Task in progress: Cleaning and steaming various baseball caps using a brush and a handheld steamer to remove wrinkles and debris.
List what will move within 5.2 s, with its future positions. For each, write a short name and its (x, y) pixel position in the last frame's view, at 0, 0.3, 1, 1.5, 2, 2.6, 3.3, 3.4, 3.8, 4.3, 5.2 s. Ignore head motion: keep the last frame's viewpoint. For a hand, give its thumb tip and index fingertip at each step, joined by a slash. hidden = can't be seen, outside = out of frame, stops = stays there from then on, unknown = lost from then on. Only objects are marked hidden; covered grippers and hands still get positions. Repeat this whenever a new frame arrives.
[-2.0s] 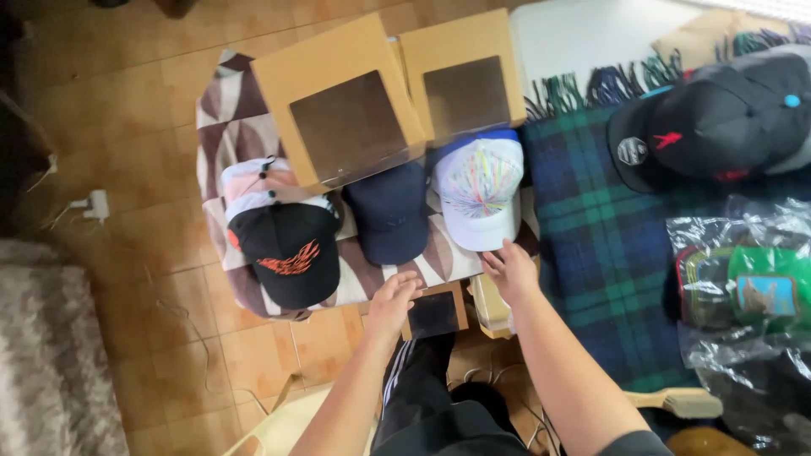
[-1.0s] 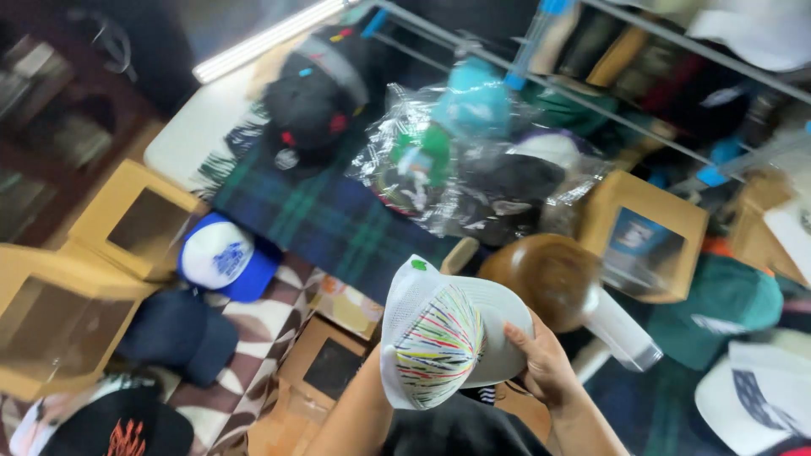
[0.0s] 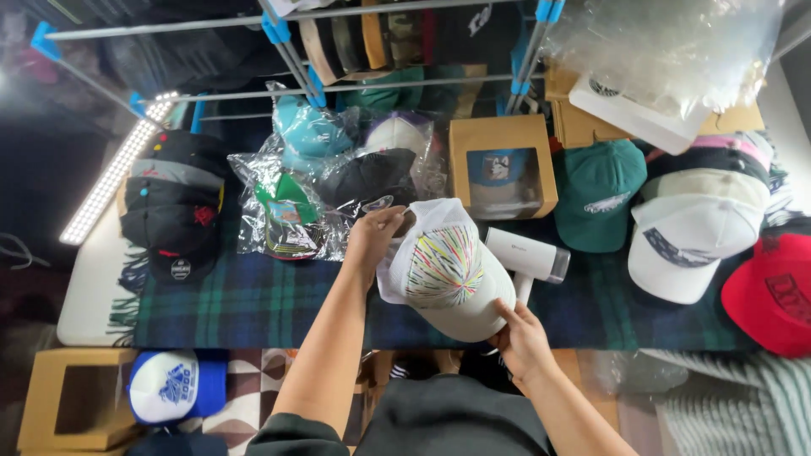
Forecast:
white mesh cap with colorful streaks: (446, 270) (436, 277) (434, 273) (431, 277) (431, 272) (427, 269) stops
wooden cleaning brush: (358, 287) (358, 287) (358, 287) (358, 287) (358, 287) (339, 281) (323, 237) (383, 222) (350, 233) (337, 262) (423, 339)
left hand: (401, 216)/(405, 209) (414, 208)/(419, 209) (408, 207)/(404, 231) (405, 319)/(408, 314) (383, 299)/(380, 295) (348, 307)/(329, 290) (329, 274)/(329, 245) (372, 267)/(378, 236) (350, 260)/(346, 242) (340, 300)/(329, 274) (451, 369)/(426, 357)
right hand: (500, 300)/(495, 292) (475, 331)/(470, 329) (465, 346)/(460, 350) (482, 306)/(491, 289) (455, 317)/(462, 318) (513, 255)/(502, 254) (444, 222)/(435, 206) (437, 217)/(429, 203) (441, 213)/(429, 205) (394, 214)/(389, 216) (399, 237)/(388, 225)

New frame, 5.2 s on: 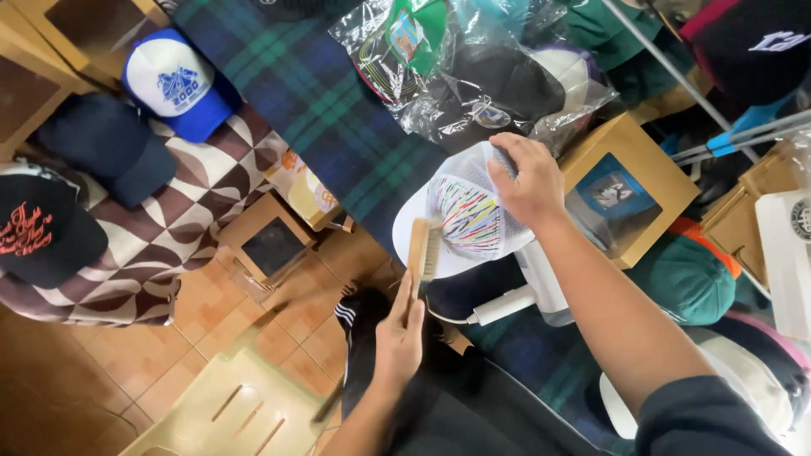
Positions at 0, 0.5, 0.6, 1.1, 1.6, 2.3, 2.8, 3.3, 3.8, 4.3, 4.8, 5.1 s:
white mesh cap with colorful streaks: (465, 213) (465, 215) (463, 212) (460, 211) (465, 210) (471, 198) (478, 202) (465, 205) (457, 208) (463, 211) stops
wooden cleaning brush: (419, 260) (407, 239) (442, 310) (339, 267) (409, 216) (541, 226) (573, 237) (533, 279) (376, 235) (408, 225) (414, 276) (430, 152)
left hand: (419, 304)/(405, 275) (417, 277)/(404, 251) (442, 344)/(437, 321) (341, 298)/(338, 277) (409, 257)/(400, 228) (503, 261)/(528, 228) (542, 243)/(541, 246) (503, 279)/(504, 275) (387, 278)/(381, 259) (411, 253)/(403, 229) (406, 312)/(402, 283) (423, 172)/(423, 151)
right hand: (494, 160)/(491, 141) (492, 165)/(494, 143) (493, 162)/(493, 142) (490, 160)/(493, 139) (494, 160)/(495, 141) (582, 132)/(545, 132) (565, 161)/(550, 149) (522, 188)/(508, 181) (520, 180)/(513, 152) (520, 175)/(521, 147) stops

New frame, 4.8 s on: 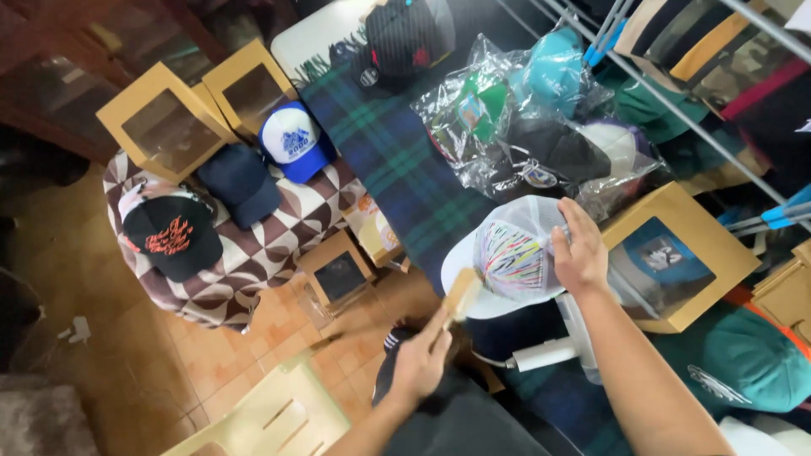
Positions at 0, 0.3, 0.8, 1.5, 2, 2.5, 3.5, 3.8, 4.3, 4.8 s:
white mesh cap with colorful streaks: (507, 256) (508, 252) (512, 258) (498, 276) (502, 273) (515, 263) (512, 260) (512, 259) (511, 259) (512, 266)
wooden cleaning brush: (455, 301) (481, 204) (433, 224) (585, 255) (623, 271) (473, 229) (459, 280) (459, 278) (456, 273) (484, 210)
left hand: (445, 334)/(445, 310) (472, 218)/(475, 202) (409, 237)/(418, 226) (561, 239)/(577, 256) (590, 257)/(591, 262) (456, 249)/(454, 235) (450, 304)/(444, 283) (449, 304)/(444, 283) (445, 298)/(440, 278) (464, 233)/(467, 213)
right hand: (557, 228)/(560, 202) (560, 227)/(563, 201) (556, 291)/(573, 280) (498, 308)/(499, 308) (502, 309)/(501, 315) (495, 302)/(496, 312) (501, 309)/(498, 312) (501, 309)/(498, 313) (500, 307)/(497, 312) (509, 305)/(503, 297)

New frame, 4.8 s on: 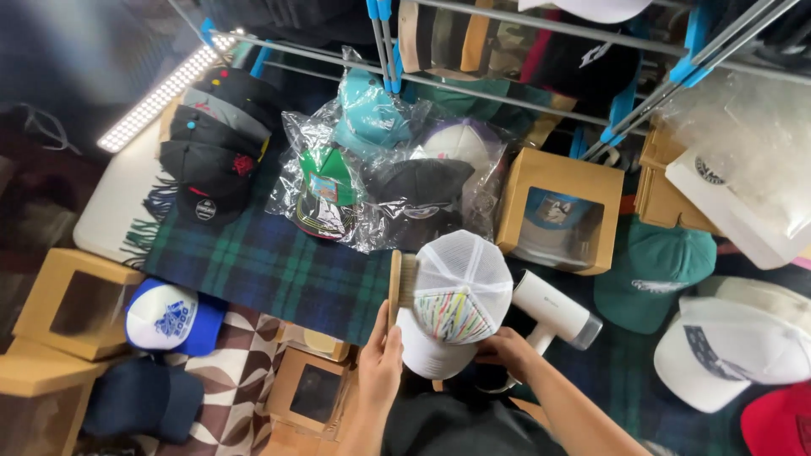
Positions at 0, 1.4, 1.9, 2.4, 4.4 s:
white mesh cap with colorful streaks: (455, 303) (464, 308) (467, 314) (462, 305) (472, 287)
wooden cleaning brush: (398, 291) (378, 260) (388, 262) (397, 265) (404, 257)
left hand: (396, 330)/(385, 302) (358, 279)/(368, 263) (368, 283)/(375, 290) (378, 291)/(386, 274) (410, 287)/(406, 270)
right hand: (477, 343)/(467, 335) (488, 347)/(491, 342) (495, 344)/(499, 341) (479, 339)/(484, 337) (499, 337)/(499, 317)

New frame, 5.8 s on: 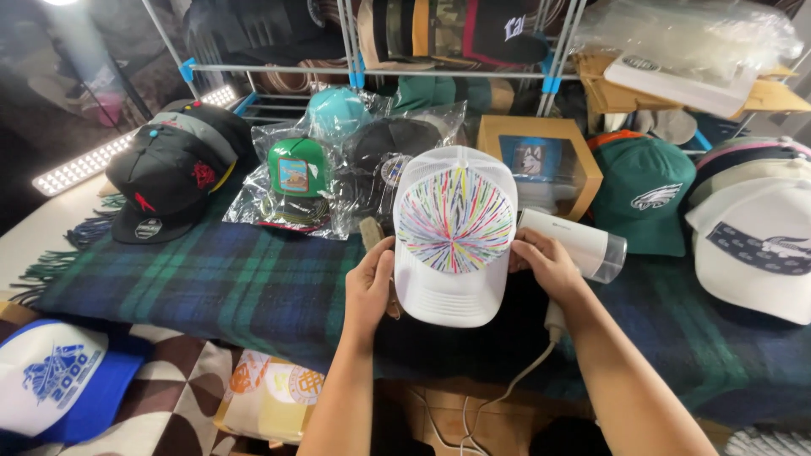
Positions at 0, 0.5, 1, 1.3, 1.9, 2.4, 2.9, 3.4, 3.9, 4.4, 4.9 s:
white mesh cap with colorful streaks: (455, 236) (455, 235) (463, 235) (463, 240) (459, 248) (457, 240) (465, 232) (462, 237) (459, 198) (479, 247) (463, 263)
left hand: (390, 258)/(397, 240) (404, 264)/(397, 240) (415, 279)/(396, 238) (416, 289)/(398, 243) (412, 291)/(397, 246) (397, 262)/(386, 227) (404, 216)/(398, 189) (409, 229)/(396, 190) (401, 172)/(394, 137) (400, 197)/(402, 194) (394, 210)/(399, 217)
right hand: (510, 241)/(503, 250) (513, 240)/(506, 250) (527, 239)/(518, 235) (515, 254)/(507, 236) (515, 262)/(507, 252) (525, 229)/(528, 230) (521, 179)/(501, 160) (526, 192)/(503, 169) (514, 150)/(505, 128) (584, 166)/(565, 180) (530, 194)/(516, 202)

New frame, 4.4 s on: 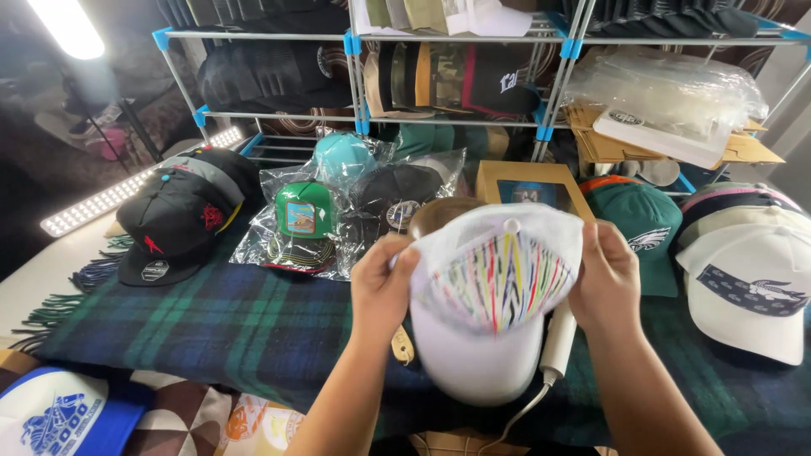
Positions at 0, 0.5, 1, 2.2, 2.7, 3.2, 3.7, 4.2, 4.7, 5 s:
white mesh cap with colorful streaks: (492, 296) (473, 308) (467, 298) (463, 294) (467, 301) (464, 306) stops
left hand: (416, 249)/(418, 247) (407, 257)/(412, 264) (404, 248)/(402, 247) (404, 227)/(416, 207) (402, 238)/(420, 220) (405, 237)/(424, 218) (402, 245)/(418, 223) stops
right hand: (587, 221)/(569, 233) (534, 240)/(521, 248) (527, 233)/(536, 225) (518, 215)/(487, 223) (526, 215)/(489, 208) (524, 229)/(499, 239) (512, 241)/(512, 219) stops

